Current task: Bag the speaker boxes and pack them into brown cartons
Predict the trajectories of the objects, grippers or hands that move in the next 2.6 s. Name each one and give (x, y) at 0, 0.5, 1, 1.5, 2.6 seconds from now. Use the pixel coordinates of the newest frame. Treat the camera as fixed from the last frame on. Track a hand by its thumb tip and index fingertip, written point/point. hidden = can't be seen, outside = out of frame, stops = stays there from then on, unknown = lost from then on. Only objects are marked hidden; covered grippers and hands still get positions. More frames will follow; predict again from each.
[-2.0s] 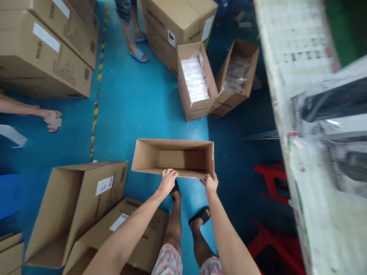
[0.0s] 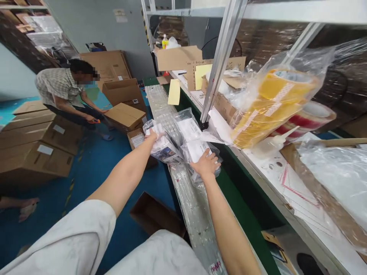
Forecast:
bagged white speaker box: hidden (124, 178) (119, 215) (133, 216) (152, 211)
bagged white speaker box: (201, 157) (203, 175) (188, 215) (172, 253) (178, 246)
right hand: (192, 163)/(210, 149) (188, 188)/(214, 171) unknown

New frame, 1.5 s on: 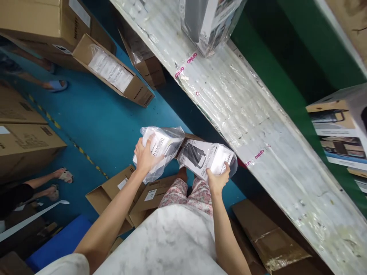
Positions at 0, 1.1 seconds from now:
bagged white speaker box: (161, 150) (176, 140)
left hand: (163, 154)/(152, 134) (179, 147)/(169, 135)
right hand: (208, 168)/(225, 162) (198, 154)/(211, 153)

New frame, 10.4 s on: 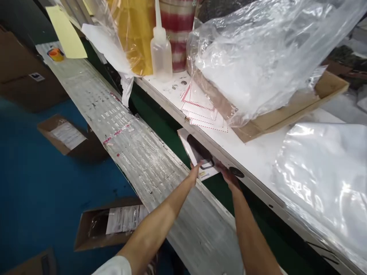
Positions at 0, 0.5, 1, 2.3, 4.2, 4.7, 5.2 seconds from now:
white speaker box: (200, 155) (201, 231) outside outside stops
clear plastic bag: (324, 180) (324, 180) (324, 180) outside outside outside outside
left hand: (201, 162)/(197, 161) (194, 211)/(190, 211) (215, 234)/(214, 215) outside outside outside outside

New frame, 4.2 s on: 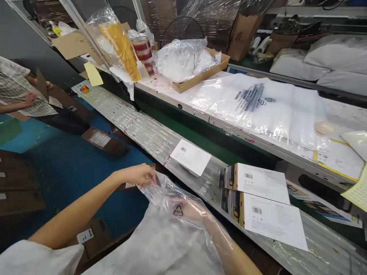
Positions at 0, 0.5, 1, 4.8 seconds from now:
white speaker box: (190, 159) (190, 159) (190, 159) (132, 179)
clear plastic bag: (181, 210) (122, 176) (148, 185) (135, 179)
left hand: (153, 182)/(152, 185) (126, 150)/(125, 154) (151, 148)/(148, 150) (118, 186)/(125, 183)

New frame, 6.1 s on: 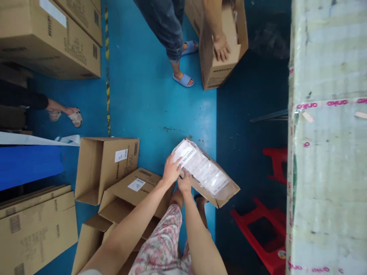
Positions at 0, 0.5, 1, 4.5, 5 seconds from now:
narrow open brown carton: (205, 175) (203, 172) (212, 151) hidden hidden
left hand: (182, 164)/(182, 157) (181, 165)/(171, 159) (189, 136)/(185, 124) unknown
right hand: (178, 174)/(182, 168) (231, 194)/(238, 195) (206, 175)/(205, 174) unknown

